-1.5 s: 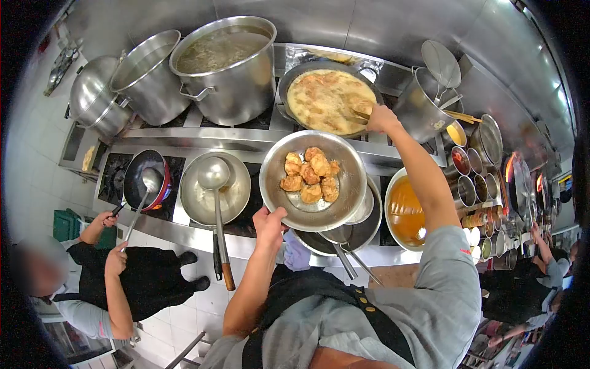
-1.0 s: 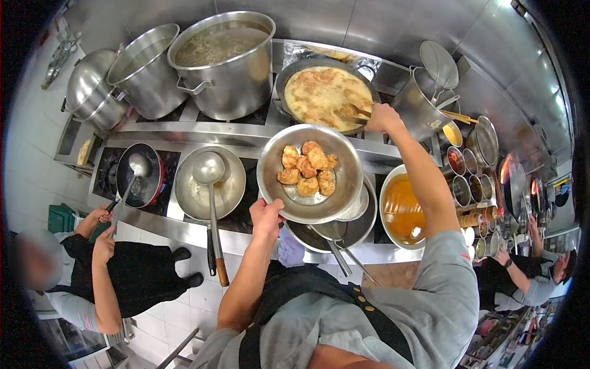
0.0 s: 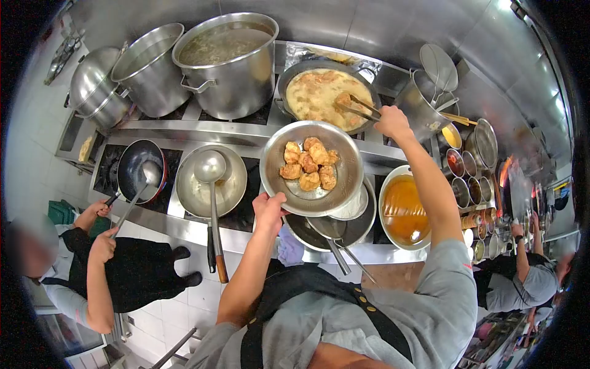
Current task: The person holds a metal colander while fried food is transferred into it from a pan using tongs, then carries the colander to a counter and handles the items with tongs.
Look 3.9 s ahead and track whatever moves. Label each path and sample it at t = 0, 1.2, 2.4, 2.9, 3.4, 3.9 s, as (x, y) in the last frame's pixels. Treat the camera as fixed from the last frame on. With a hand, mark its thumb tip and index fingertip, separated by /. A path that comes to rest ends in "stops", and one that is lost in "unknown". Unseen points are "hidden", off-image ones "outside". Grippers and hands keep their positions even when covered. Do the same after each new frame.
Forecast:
metal colander: (311, 168) (314, 157) (292, 180) (302, 177) (311, 163) (314, 162)
metal tongs: (361, 109) (349, 170) (345, 102) (350, 107) (366, 111) (374, 178)
golden fried food piece: (343, 101) (298, 170) (271, 197) (279, 192) (291, 177) (293, 174)
golden fried food piece: hidden hidden hidden (329, 97) (345, 98) (328, 170)
left hand: (283, 195)/(283, 190) (289, 178)/(287, 175) (264, 211)/(264, 206) (271, 205)/(272, 199) (284, 186)/(285, 182) (287, 186)/(286, 182)
right hand: (380, 124)/(383, 117) (384, 183)/(376, 159) (351, 110)/(357, 107) (364, 122)/(371, 116) (378, 132)/(385, 126) (403, 203)/(404, 179)

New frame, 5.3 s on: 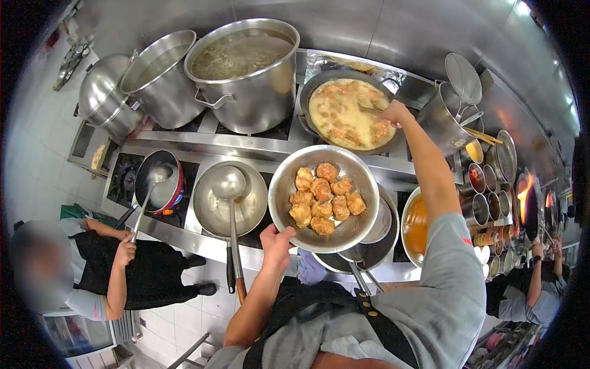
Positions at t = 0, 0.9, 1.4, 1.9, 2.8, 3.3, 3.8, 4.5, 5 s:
metal colander: (324, 198) (330, 205) (329, 205) (316, 199) (323, 191) (331, 192) (338, 198) (330, 225) (309, 310)
metal tongs: (373, 110) (362, 132) (354, 122) (348, 118) (383, 130) (399, 136) (398, 199) (399, 233) (375, 289)
golden fried food piece: (301, 214) (307, 221) (306, 219) (295, 216) (300, 207) (309, 207) (314, 210) (306, 239) (296, 326)
golden fried food piece: (340, 208) (347, 216) (345, 215) (334, 207) (338, 200) (346, 202) (351, 210) (346, 235) (330, 308)
golden fried food piece: hidden hidden hidden hidden (362, 124) (370, 118) (354, 191) (355, 202) (322, 285)
left hand: (292, 229)/(292, 222) (299, 235)/(298, 226) (297, 235)/(297, 227) (288, 231)/(287, 225) (294, 219)/(293, 214) (303, 217)/(303, 211) (308, 219)/(307, 216) (299, 252)/(298, 244) (296, 339)/(290, 330)
right hand: (379, 118)/(391, 118) (374, 140)/(388, 141) (372, 131)/(386, 131) (363, 128)/(372, 127) (396, 146)/(401, 141) (416, 159)/(414, 155) (416, 227)/(422, 205) (418, 264)/(428, 239) (410, 307)/(401, 296)

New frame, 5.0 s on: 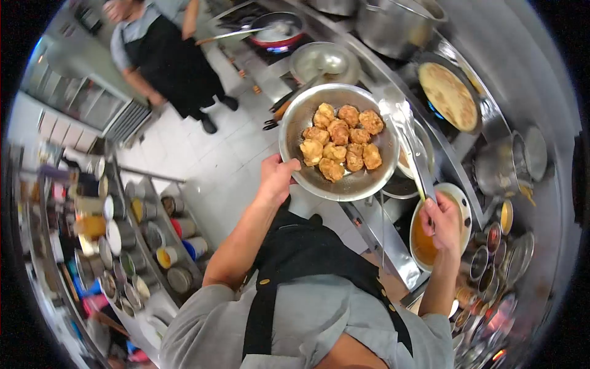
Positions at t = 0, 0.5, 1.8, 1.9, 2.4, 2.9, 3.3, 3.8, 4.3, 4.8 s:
metal colander: (338, 142) (211, 184) (147, 261) (148, 261) (150, 252) (156, 230) (152, 228) (135, 239) (125, 242) (117, 244)
metal tongs: (411, 152) (231, 156) (138, 246) (139, 245) (138, 238) (214, 187) (393, 190) (357, 191) (332, 157) (309, 174)
golden fried food piece: (312, 151) (199, 205) (149, 280) (149, 279) (150, 272) (149, 247) (144, 241) (124, 248) (113, 249) (105, 253)
golden fried food piece: (355, 157) (227, 187) (155, 262) (156, 262) (159, 253) (170, 235) (167, 235) (151, 251) (140, 256) (132, 260)
golden fried food piece: (371, 122) (220, 149) (138, 236) (139, 235) (143, 225) (158, 203) (155, 203) (143, 218) (135, 221) (126, 222)
left hand: (298, 163)/(299, 155) (197, 224)/(196, 216) (153, 293)/(152, 288) (153, 293)/(152, 287) (153, 286)/(152, 283) (145, 262)/(147, 251) (139, 257)/(141, 244) (119, 262)/(121, 250) (107, 262)/(108, 252) (100, 266)/(101, 256)
right hand: (427, 200)/(422, 190) (263, 190)/(267, 191) (155, 277)/(165, 273) (156, 276)/(166, 272) (153, 276)/(167, 270) (242, 249)/(262, 253) (392, 218)/(415, 210) (359, 210)/(369, 201) (338, 189)/(351, 181) (307, 202)/(336, 209)

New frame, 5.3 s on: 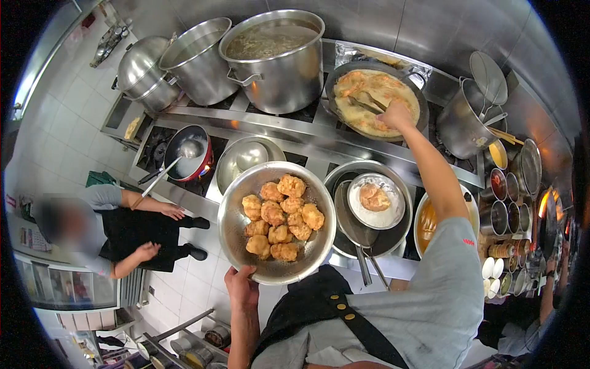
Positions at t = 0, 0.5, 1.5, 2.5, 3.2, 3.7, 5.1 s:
metal colander: (277, 222) (275, 223) (275, 220) (274, 218) (275, 218) (279, 205) outside
metal tongs: (368, 103) (380, 110) (373, 96) (373, 81) (394, 84) (393, 92) outside
golden fried food piece: (258, 245) (257, 246) (256, 244) (254, 244) (253, 245) (255, 230) hidden
golden fried food piece: (299, 226) (299, 226) (299, 222) (300, 220) (301, 220) (304, 211) hidden
golden fried food piece: (291, 186) (291, 185) (289, 180) (289, 175) (291, 175) (299, 164) hidden
left hand: (252, 268)/(249, 258) (250, 269)/(247, 260) (250, 267)/(246, 258) (248, 269)/(245, 258) (245, 270)/(243, 257) (246, 254)/(243, 242) outside
right hand: (379, 118)/(391, 116) (389, 117)/(394, 112) (381, 107)/(389, 103) (385, 84)/(392, 81) (410, 91)/(413, 89) (410, 105)/(418, 95) outside

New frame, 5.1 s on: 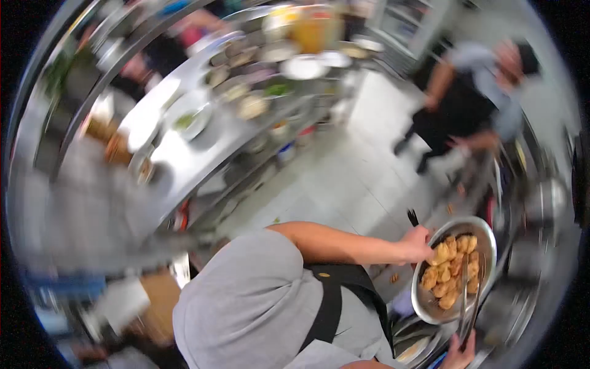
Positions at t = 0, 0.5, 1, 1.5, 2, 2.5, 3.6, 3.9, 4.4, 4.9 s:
metal colander: (454, 269) (209, 164) (122, 221) (112, 207) hidden hidden hidden hidden hidden hidden
metal tongs: (470, 300) (252, 128) (351, 113) (426, 186) (469, 334) outside outside outside outside (463, 365)
left hand: (431, 254)/(426, 247) (193, 200)/(192, 195) (131, 247)/(133, 246) (166, 220)/(171, 226) (289, 241)/(285, 239) (344, 255)/(344, 252) (382, 241)/(379, 239) (373, 226)/(376, 226) (375, 229)/(374, 228) (368, 225)/(369, 221)
right hand: (461, 332)/(475, 327) (284, 164)/(284, 170) (376, 156)/(360, 157) (429, 218)/(413, 220) (443, 349)/(434, 341) outside outside outside outside outside

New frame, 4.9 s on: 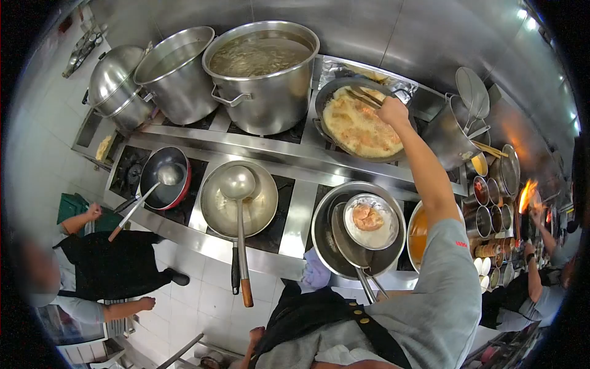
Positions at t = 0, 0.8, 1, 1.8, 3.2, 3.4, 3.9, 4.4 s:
metal tongs: (366, 98) (413, 120) (411, 118) (384, 123) (399, 145) (397, 135) (406, 107) (401, 145)
left hand: (269, 331)/(264, 331) (271, 323)/(269, 324) (270, 323)/(266, 324) (270, 324)/(268, 324) (267, 321)/(265, 321) (268, 323)/(267, 323) (269, 326)/(268, 325) (281, 315)/(279, 316)
right hand: (377, 111)/(386, 107) (424, 131)/(430, 127) (421, 136)/(429, 130) (400, 139)/(406, 133) (415, 153)/(416, 154) (411, 147)/(418, 147) (417, 128)/(430, 124) (418, 164)/(428, 154)

